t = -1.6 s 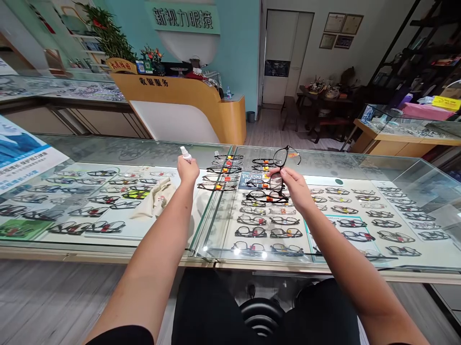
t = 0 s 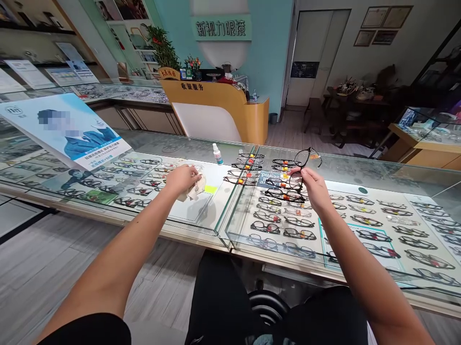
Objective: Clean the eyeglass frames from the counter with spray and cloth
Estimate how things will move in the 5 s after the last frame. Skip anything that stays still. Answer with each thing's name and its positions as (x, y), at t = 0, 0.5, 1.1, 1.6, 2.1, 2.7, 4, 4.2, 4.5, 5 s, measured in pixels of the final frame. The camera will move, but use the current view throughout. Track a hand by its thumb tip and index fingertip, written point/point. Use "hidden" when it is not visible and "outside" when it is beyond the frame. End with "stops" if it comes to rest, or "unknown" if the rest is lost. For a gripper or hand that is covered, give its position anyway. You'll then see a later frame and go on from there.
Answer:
beige cleaning cloth: (193, 185) (191, 165) (270, 174) (281, 182) (283, 192) (282, 182) (285, 192) stops
left hand: (200, 176)/(196, 177) (179, 139)/(180, 142) (271, 145)/(264, 154) (288, 160)/(279, 169) (292, 172)/(286, 173) (279, 160)/(274, 165) (298, 179)/(290, 184) (298, 179)/(286, 190) (297, 184)/(296, 174) (295, 177)/(286, 175)

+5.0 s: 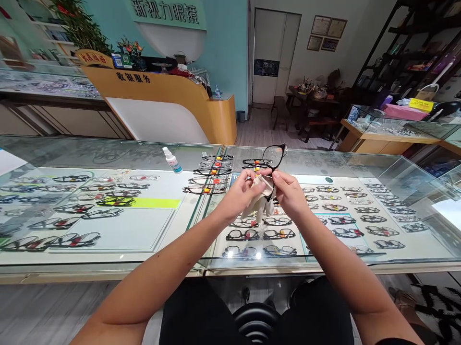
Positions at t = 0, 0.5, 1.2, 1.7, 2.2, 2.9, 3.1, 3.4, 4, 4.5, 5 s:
beige cleaning cloth: (260, 197) (263, 195) (264, 198) (265, 199) (265, 199) (262, 197) (261, 199) (262, 201) (256, 202) (249, 194) (247, 184)
black round-rimmed eyeglasses: (271, 171) (277, 167) (272, 170) (268, 172) (269, 173) (268, 173) (268, 173) (270, 172) (264, 175) (249, 160) (256, 163)
left hand: (267, 182)/(257, 180) (265, 181)/(261, 180) (266, 180)/(263, 186) (269, 185)/(263, 198) (275, 196)/(270, 192) (280, 196)/(268, 192) (274, 187)/(266, 193) (271, 186)/(266, 194) (273, 187)/(265, 192) (251, 167)/(252, 179) (264, 178)/(253, 183)
right hand: (273, 173)/(260, 176) (280, 168)/(268, 173) (277, 171)/(263, 177) (272, 175)/(259, 180) (271, 177)/(259, 182) (270, 177)/(257, 178) (270, 176)/(258, 178) (273, 175)/(261, 180) (266, 179)/(252, 184) (272, 179)/(276, 175) (269, 181)/(277, 177)

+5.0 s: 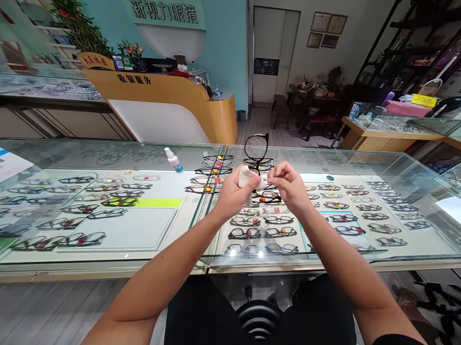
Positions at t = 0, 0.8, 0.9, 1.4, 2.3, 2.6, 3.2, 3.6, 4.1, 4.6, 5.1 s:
beige cleaning cloth: (247, 182) (247, 185) (247, 185) (251, 183) (247, 180) (247, 179) (253, 186) (255, 194) (249, 193) (250, 194) (253, 191)
black round-rimmed eyeglasses: (256, 161) (259, 165) (259, 165) (259, 163) (259, 166) (258, 165) (266, 173) (265, 171) (256, 165) (254, 163) (265, 176)
left hand: (264, 176)/(253, 181) (263, 174)/(249, 187) (262, 174)/(249, 186) (268, 179)/(255, 181) (266, 176)/(250, 184) (264, 174)/(248, 184) (273, 185)/(265, 179) (263, 175)/(261, 185) (260, 171)/(254, 180) (257, 169)/(252, 179) (266, 178)/(265, 181)
right hand: (269, 179)/(278, 176) (265, 184)/(278, 182) (265, 183)/(278, 181) (267, 179)/(280, 182) (261, 187)/(269, 189) (262, 187)/(269, 192) (265, 177)/(262, 186) (265, 177)/(262, 181) (260, 184)/(258, 173) (261, 180)/(261, 173) (265, 177)/(269, 195)

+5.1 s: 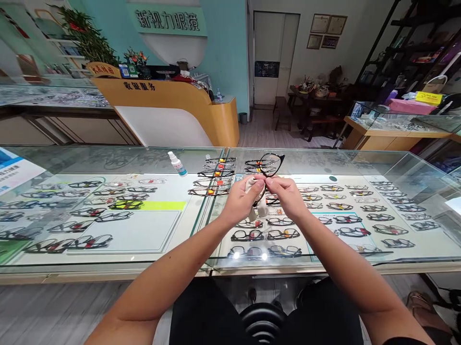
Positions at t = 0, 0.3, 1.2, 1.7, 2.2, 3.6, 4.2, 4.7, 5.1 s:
beige cleaning cloth: (254, 193) (260, 197) (254, 190) (251, 192) (253, 192) (256, 186) (245, 193) (189, 184) (139, 221)
black round-rimmed eyeglasses: (266, 177) (272, 171) (261, 189) (260, 191) (261, 190) (264, 189) (255, 196) (270, 179) (267, 180)
left hand: (266, 180)/(267, 183) (260, 173)/(265, 183) (254, 170)/(256, 182) (265, 183)/(257, 181) (255, 171)/(256, 177) (257, 178)/(253, 181) (245, 168)/(248, 186) (181, 135)/(185, 146) (168, 175)/(164, 184)
right hand: (265, 179)/(270, 197) (273, 171)/(263, 175) (259, 188)/(255, 196) (259, 191)/(253, 202) (259, 188)/(254, 199) (263, 186)/(259, 198) (253, 198)/(247, 208) (276, 176)/(264, 186) (275, 177)/(266, 189)

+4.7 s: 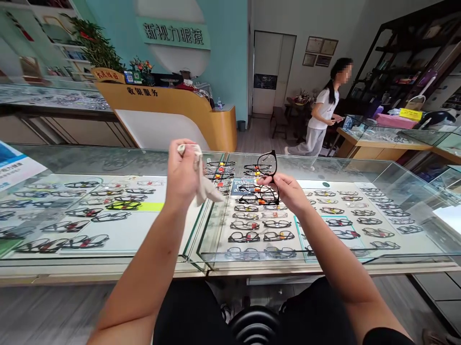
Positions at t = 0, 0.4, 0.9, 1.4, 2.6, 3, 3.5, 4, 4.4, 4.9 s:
beige cleaning cloth: (201, 178) (146, 215) (153, 220) stops
black round-rimmed eyeglasses: (268, 178) (266, 179) (264, 178) (279, 150) (269, 100) (268, 99) (271, 95) (266, 101) (266, 102) (270, 102)
left hand: (194, 138)/(195, 149) (174, 175)/(169, 183) (220, 172)/(213, 139) (269, 163)/(262, 135) (255, 119)/(231, 78) (254, 125)/(224, 75) (258, 122)/(222, 80) (263, 119)/(229, 84) (264, 121)/(230, 83) (266, 125)/(236, 85)
right hand: (274, 176)/(262, 185) (273, 177)/(264, 187) (266, 173)/(262, 189) (278, 138)/(276, 164) (290, 124)/(302, 91) (288, 125)/(308, 95) (294, 119)/(312, 83) (290, 120)/(294, 99) (289, 122)/(293, 101) (290, 124)/(301, 101)

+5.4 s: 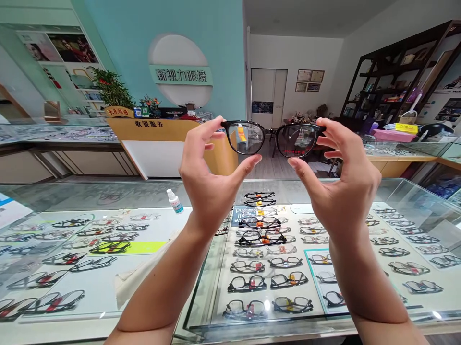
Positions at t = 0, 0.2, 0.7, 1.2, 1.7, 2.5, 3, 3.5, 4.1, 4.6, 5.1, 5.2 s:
black round-rimmed eyeglasses: (272, 137) (270, 139) (268, 140) (270, 143) (272, 144) (273, 149) (274, 148) (277, 150) (279, 149) (271, 148) (274, 162) (275, 164)
left hand: (266, 166)/(224, 122) (267, 166)/(227, 124) (268, 168)/(220, 126) (268, 178)/(216, 129) (265, 175)/(219, 127) (273, 182)/(221, 139) (270, 179)/(224, 134) (271, 179)/(230, 132) (273, 180)/(236, 133) (267, 176)/(232, 124) (274, 187)/(251, 126) (274, 188)/(253, 126)
right hand: (291, 167)/(316, 117) (290, 165)/(310, 118) (305, 155)/(311, 122) (329, 139)/(308, 126) (325, 139)/(315, 135) (323, 137)/(311, 136) (326, 139)/(314, 139) (332, 142)/(316, 138) (328, 138)/(317, 138) (309, 146)/(300, 144) (280, 164)/(277, 170) (280, 166)/(276, 171)

